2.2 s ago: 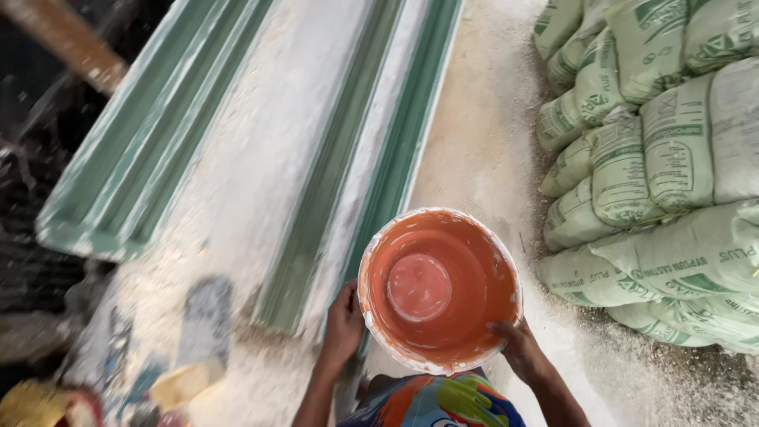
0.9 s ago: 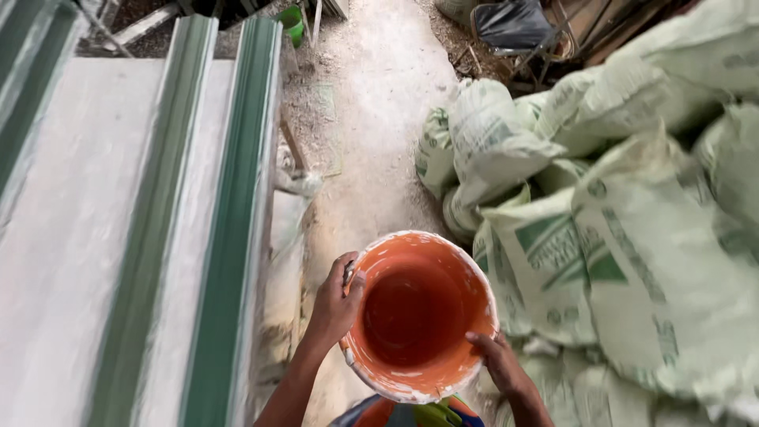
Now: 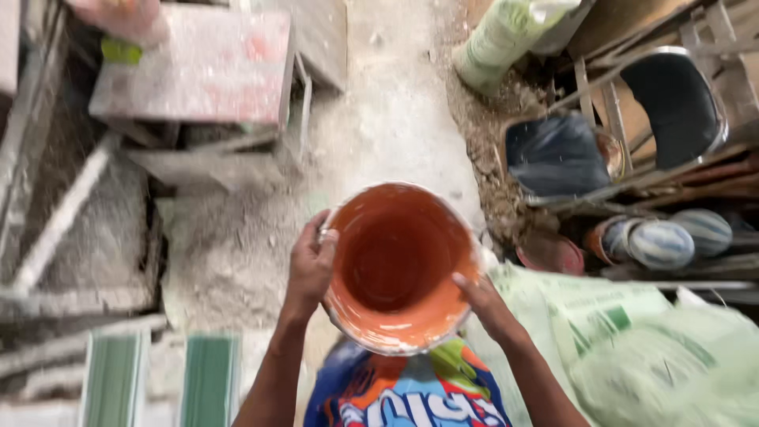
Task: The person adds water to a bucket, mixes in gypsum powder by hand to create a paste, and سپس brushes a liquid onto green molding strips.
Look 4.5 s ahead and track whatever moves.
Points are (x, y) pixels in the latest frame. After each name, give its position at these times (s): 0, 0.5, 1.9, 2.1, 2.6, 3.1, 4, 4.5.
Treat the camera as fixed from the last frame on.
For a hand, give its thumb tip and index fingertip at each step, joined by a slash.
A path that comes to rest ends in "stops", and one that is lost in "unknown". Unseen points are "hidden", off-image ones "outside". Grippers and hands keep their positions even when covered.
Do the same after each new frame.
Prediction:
orange plastic bucket: (400, 268) (439, 63) outside outside outside (361, 23) outside outside
left hand: (332, 241)/(328, 217) (390, 26)/(385, 24) outside outside outside (375, 8)/(385, 18) outside outside
right hand: (446, 277)/(444, 271) (489, 54)/(476, 58) outside outside outside outside outside outside

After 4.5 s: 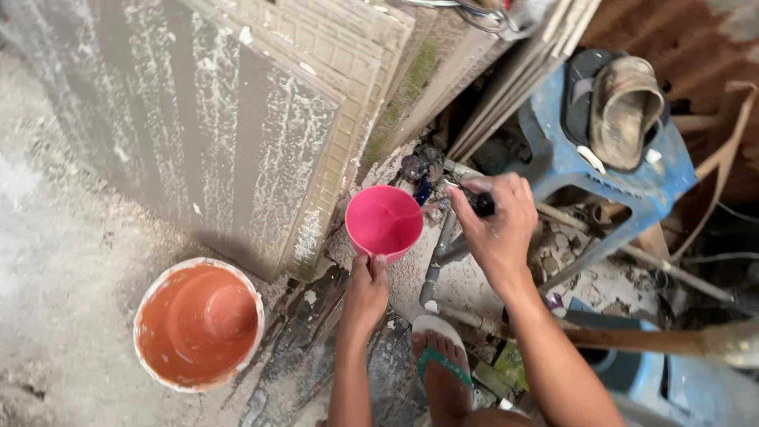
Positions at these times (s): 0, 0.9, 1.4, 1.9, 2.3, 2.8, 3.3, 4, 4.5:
pink water dipper: (384, 222) (400, 206) (399, 209) (406, 210) (413, 213) (413, 211) (422, 215) (407, 212) (408, 214)
left hand: (385, 263)/(380, 268) (389, 248)/(392, 269) (383, 255)/(389, 272) (391, 254)/(398, 265) (395, 254)/(399, 270) (397, 253)/(401, 274) (404, 256)/(409, 272) (399, 260)/(395, 280) (398, 260)/(394, 278)
right hand: (450, 196)/(465, 191) (450, 198)/(468, 197) (479, 190)/(468, 196) (483, 196)/(459, 186) (485, 199)/(461, 186) (488, 199)/(467, 185) (490, 199)/(467, 187) (488, 196)/(468, 186) (484, 195)/(466, 181)

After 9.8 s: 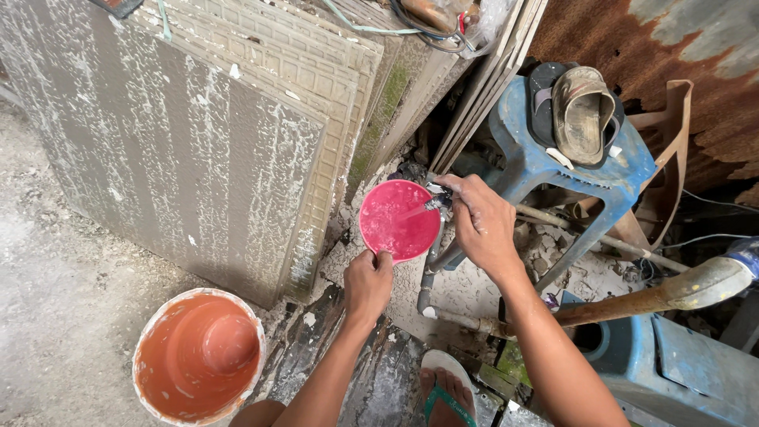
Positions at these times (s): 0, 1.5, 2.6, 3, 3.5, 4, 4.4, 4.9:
pink water dipper: (400, 219) (347, 231) (195, 372) (159, 378) (166, 358) (336, 272) (400, 216) (380, 232)
metal tap handle: (439, 189) (440, 212) (440, 212) (440, 212) (440, 212) (440, 212) (449, 199) (431, 189)
left hand: (390, 269)/(393, 285) (325, 278)/(330, 295) (215, 399)/(213, 413) (198, 412)/(192, 417) (196, 413)/(192, 413) (327, 315)/(317, 336) (399, 262)/(400, 265) (379, 281)/(380, 284)
right hand: (465, 202)/(439, 190) (475, 231)/(452, 253) (257, 329)/(267, 329) (267, 328)/(272, 335) (307, 335)/(314, 332) (478, 275)/(461, 267) (433, 203)/(447, 178) (429, 190)/(457, 195)

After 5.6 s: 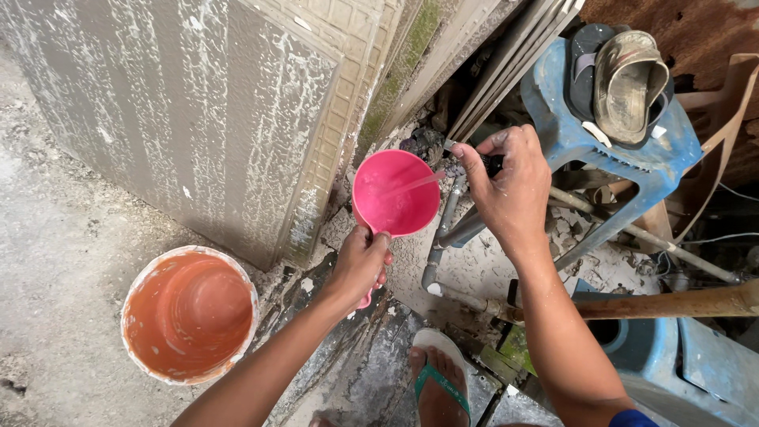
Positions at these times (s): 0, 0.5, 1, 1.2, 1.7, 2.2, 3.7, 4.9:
pink water dipper: (396, 193) (396, 194) (397, 196) (398, 199) (398, 199) (398, 201) (402, 206) (283, 251)
metal tap handle: (455, 147) (455, 146) (462, 149) (462, 151) (463, 151) (463, 150) (470, 181) (479, 170)
left hand: (388, 242)/(388, 248) (389, 239)/(390, 247) (389, 244)/(392, 252) (390, 244)/(392, 253) (392, 248)/(392, 258) (392, 251)/(390, 263) (399, 258)/(395, 270) (279, 306)/(273, 326)
right hand: (457, 151)/(489, 157) (459, 152)/(486, 159) (495, 156)/(471, 149) (496, 156)/(468, 148) (498, 159)/(468, 146) (500, 161)/(469, 148) (497, 171)/(465, 178) (391, 342)/(385, 342)

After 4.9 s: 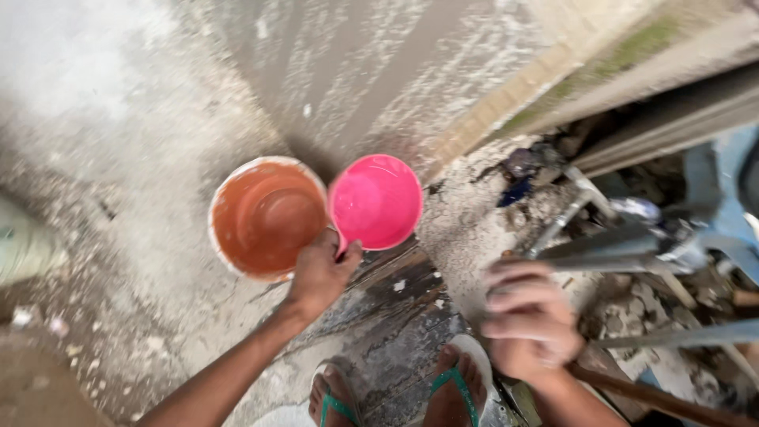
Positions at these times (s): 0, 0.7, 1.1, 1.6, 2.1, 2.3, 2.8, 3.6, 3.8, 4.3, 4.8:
orange plastic bucket: (270, 218) (270, 218) (270, 218) (270, 218) (270, 218) (270, 218) (267, 282) hidden hidden hidden hidden
pink water dipper: (375, 202) (127, 223) (159, 181) outside outside outside outside outside outside hidden hidden
left hand: (360, 250)/(347, 264) (173, 281)/(165, 294) (179, 270)/(184, 243) (321, 61)/(356, 21) unknown
right hand: (497, 338)/(486, 335) (330, 243)/(336, 238) (349, 239)/(351, 233) (401, 252)/(395, 243) (368, 241)/(363, 230) (338, 215)/(346, 193) (321, 240)/(346, 242) unknown

